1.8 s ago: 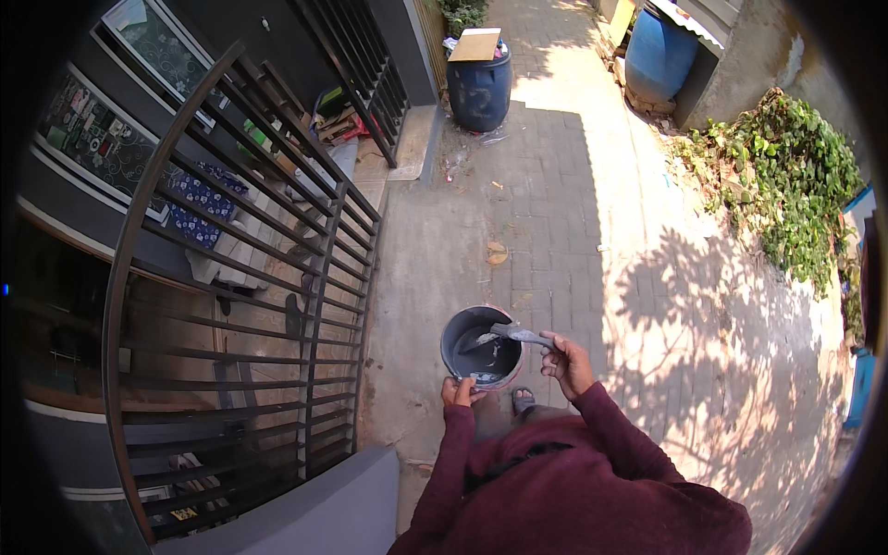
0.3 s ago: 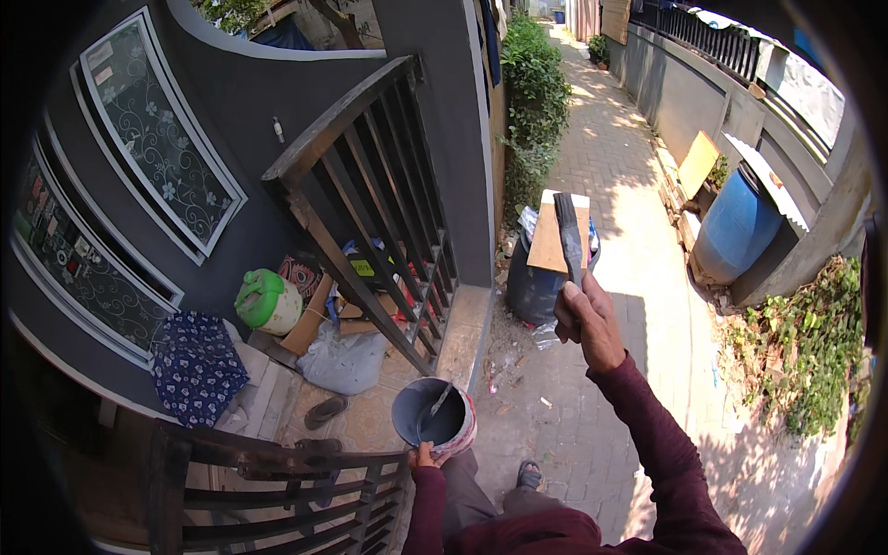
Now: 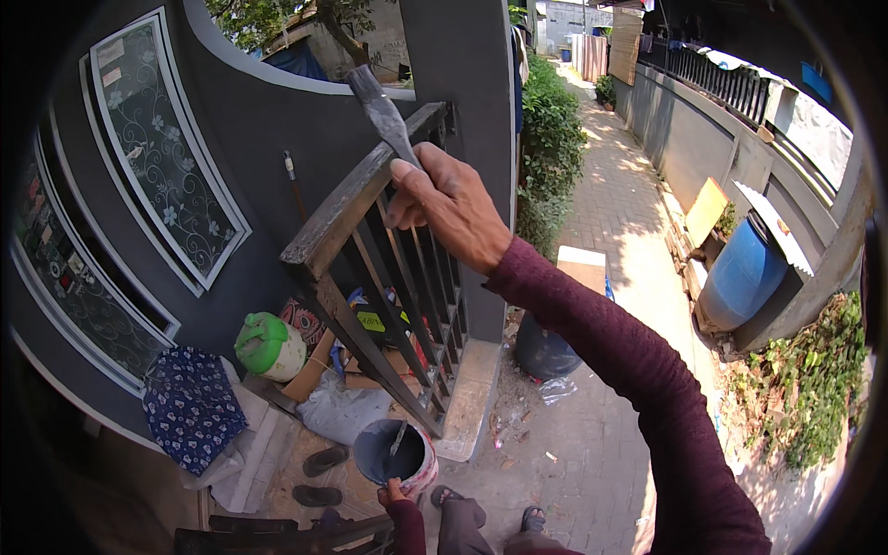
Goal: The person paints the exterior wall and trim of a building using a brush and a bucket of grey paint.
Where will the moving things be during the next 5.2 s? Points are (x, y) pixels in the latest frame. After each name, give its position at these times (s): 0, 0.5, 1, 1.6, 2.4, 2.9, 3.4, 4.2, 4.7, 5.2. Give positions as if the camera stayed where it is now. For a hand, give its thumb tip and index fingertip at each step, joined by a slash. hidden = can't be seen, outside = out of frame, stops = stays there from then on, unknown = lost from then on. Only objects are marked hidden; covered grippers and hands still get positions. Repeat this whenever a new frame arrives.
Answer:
grey paint bucket: (394, 456) (342, 421) (336, 412) (330, 401) (314, 365) (320, 373) (306, 366) (304, 380) stops
paint brush: (384, 119) (292, 137) (319, 168) (305, 192) (335, 195) (356, 192) stops
black metal gate leaf: (395, 271) (385, 262) (401, 233) (405, 226) (401, 230) (394, 228) (385, 239) (380, 240) (383, 243) (390, 240)
left hand: (392, 478)/(392, 483) (338, 439)/(343, 443) (335, 427)/(343, 435) (322, 420)/(325, 428) (303, 387)/(302, 392) (308, 387)/(310, 391) (292, 384)/(293, 388) (289, 399)/(289, 403) stops
right hand: (400, 165)/(404, 185) (304, 157)/(315, 154) (333, 186)/(345, 178) (328, 200)/(332, 189) (346, 209)/(354, 197) (362, 207)/(366, 193) (360, 198)/(363, 189) stops

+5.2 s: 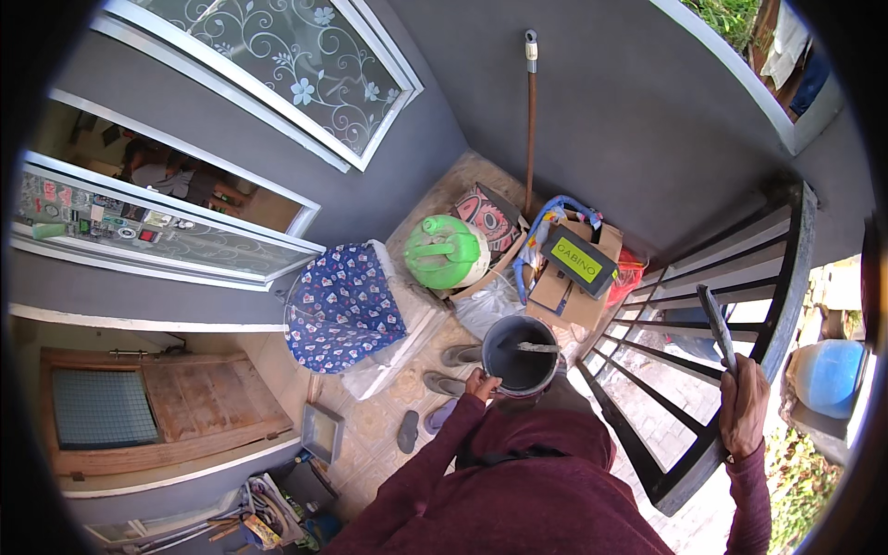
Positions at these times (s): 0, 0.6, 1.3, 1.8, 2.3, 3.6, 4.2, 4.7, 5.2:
grey paint bucket: (520, 355) (516, 350) (460, 351) (452, 355) (503, 336) (560, 330) (557, 291) (547, 275) (518, 284)
paint brush: (717, 327) (728, 321) (779, 313) (766, 305) (595, 330) (551, 337) (620, 299) (660, 258) (670, 253)
black metal gate leaf: (701, 340) (705, 330) (716, 324) (715, 326) (649, 393) stops
left hand: (497, 377)/(490, 376) (491, 371)/(489, 364) (437, 369)/(433, 367) (431, 372)/(428, 371) (477, 352)/(472, 349) (530, 345)/(521, 341) (530, 301)/(528, 294) (519, 284)/(521, 271) (489, 290)/(491, 276)
right hand: (729, 379)/(734, 362) (736, 368)/(740, 357) (771, 357)/(781, 348) (770, 358)/(781, 347) (612, 367)/(622, 355) (552, 342)/(556, 338) (627, 334)/(624, 322) (648, 261)/(658, 257) (660, 253)/(671, 251)

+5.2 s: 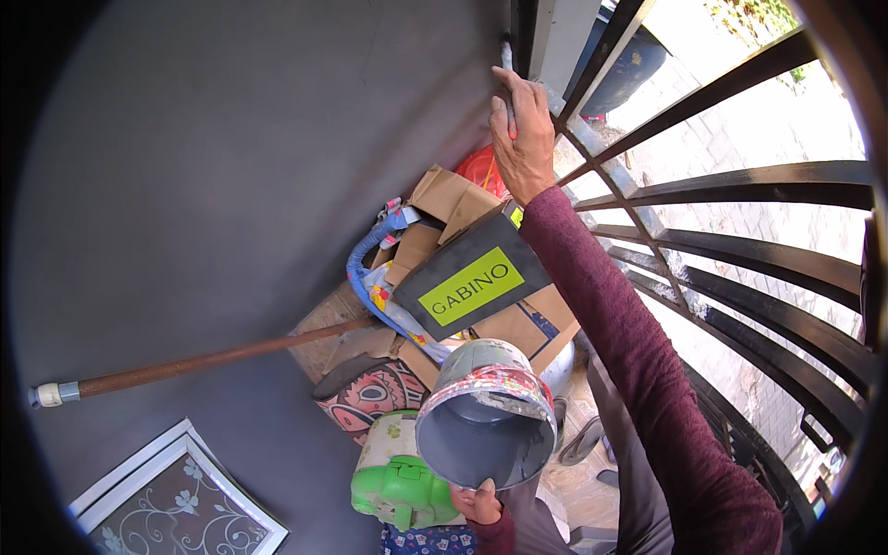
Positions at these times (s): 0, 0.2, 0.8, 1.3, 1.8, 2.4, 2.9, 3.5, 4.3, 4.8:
grey paint bucket: (486, 418) (481, 433) (466, 437) (475, 443) (470, 451) (466, 449) (464, 455) (470, 454) (474, 451) (477, 461)
paint brush: (508, 76) (511, 83) (504, 43) (508, 7) outside outside outside hidden hidden (519, 111)
left hand: (485, 486)/(461, 467) (481, 496)/(459, 478) (453, 500)/(446, 492) (467, 504)/(451, 490) (466, 512)/(451, 501) (458, 514)/(442, 500) (460, 516)/(440, 499) (468, 516)/(442, 495) (484, 505)/(468, 498) (477, 521)/(456, 501)
right hand: (500, 105)/(502, 74) (501, 112)/(503, 81) (494, 75)/(498, 39) (501, 46)/(504, 5) outside outside outside unknown

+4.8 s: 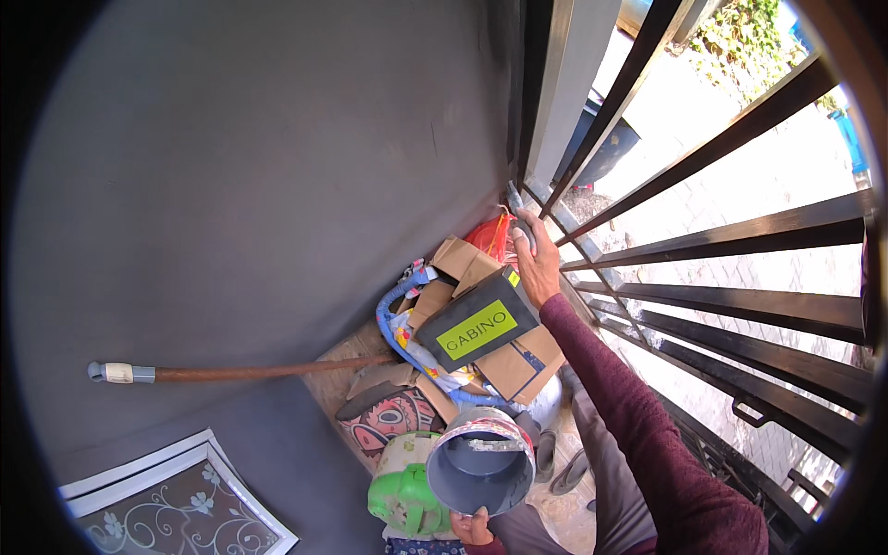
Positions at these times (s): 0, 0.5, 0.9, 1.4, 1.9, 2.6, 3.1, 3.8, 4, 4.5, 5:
grey paint bucket: (480, 463) (477, 463) (476, 462) (477, 463) (476, 463) (475, 466) (473, 463) (478, 470) (485, 473) (506, 477) (521, 472)
paint brush: (518, 208) (511, 198) (511, 191) (515, 190) (515, 202) (511, 204) (515, 206) (558, 305) (582, 346) (598, 368) (608, 366)
left hand: (480, 514)/(462, 498) (476, 513)/(460, 502) (473, 512)/(460, 504) (473, 514)/(459, 506) (474, 513)/(459, 507) (470, 518)/(456, 514) (474, 514)/(459, 511) (482, 521)/(465, 510) (488, 524)/(472, 512) (507, 523)/(493, 516) (521, 518)/(507, 512)
right hand: (519, 231)/(522, 212) (508, 208)/(511, 193) (509, 208)/(510, 189) (512, 207)/(514, 188) (515, 220)/(516, 203) (508, 212)/(511, 195) (510, 213)/(513, 198) (570, 331)/(567, 311) (596, 360)/(592, 347) (633, 372)/(623, 368) (650, 363)/(636, 363)

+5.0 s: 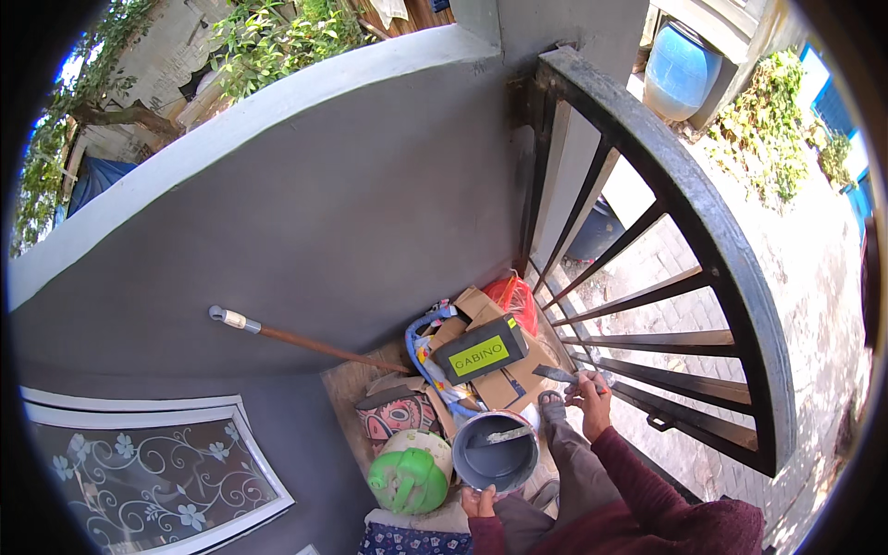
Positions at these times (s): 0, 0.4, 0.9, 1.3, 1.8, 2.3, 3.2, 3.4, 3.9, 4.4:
grey paint bucket: (495, 452) (500, 449) (509, 443) (494, 445) (456, 444) (415, 468) (420, 458) (421, 457) (410, 462) (422, 455)
paint brush: (559, 376) (566, 368) (570, 371) (574, 347) (528, 416) (780, 251) hidden hidden hidden hidden
left hand: (490, 488)/(481, 483) (494, 484)/(484, 480) (500, 479)/(490, 479) (487, 479)/(476, 475) (444, 480)/(436, 478) (402, 503)/(394, 501) (407, 493)/(401, 484) (408, 493)/(401, 482) (400, 499)/(394, 491) (411, 492)/(405, 485)
right hand: (586, 377)/(579, 378) (586, 375)/(574, 369) (585, 374)/(584, 371) (579, 351)/(584, 341) (541, 404)/(553, 393) (797, 331)/(789, 265) outside outside outside outside

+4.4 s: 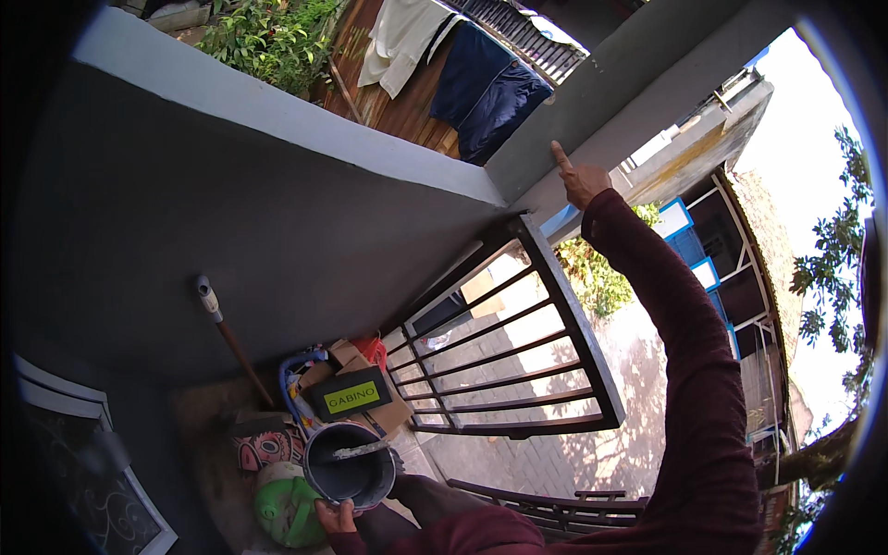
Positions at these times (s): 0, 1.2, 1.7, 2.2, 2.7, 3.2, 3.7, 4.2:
grey paint bucket: (350, 466) (386, 427) (394, 425) (377, 439) (351, 494) (354, 477) (359, 468) (370, 429)
paint brush: hidden (408, 431) (382, 430) (380, 461) (378, 492) (390, 482) (384, 470) (510, 326)
left hand: (346, 502)/(333, 498) (383, 471)/(367, 469) (390, 467)/(374, 470) (372, 485)/(357, 486) (349, 531)/(336, 528) (349, 516)/(334, 512) (353, 508)/(338, 506) (362, 477)/(344, 469)
right hand: (565, 173)/(555, 140) (415, 441)/(407, 429) (388, 438)/(380, 427) (394, 475)/(386, 464) (385, 498)/(379, 489) (398, 480)/(396, 478) (406, 457)/(403, 461) (548, 331)/(538, 324)

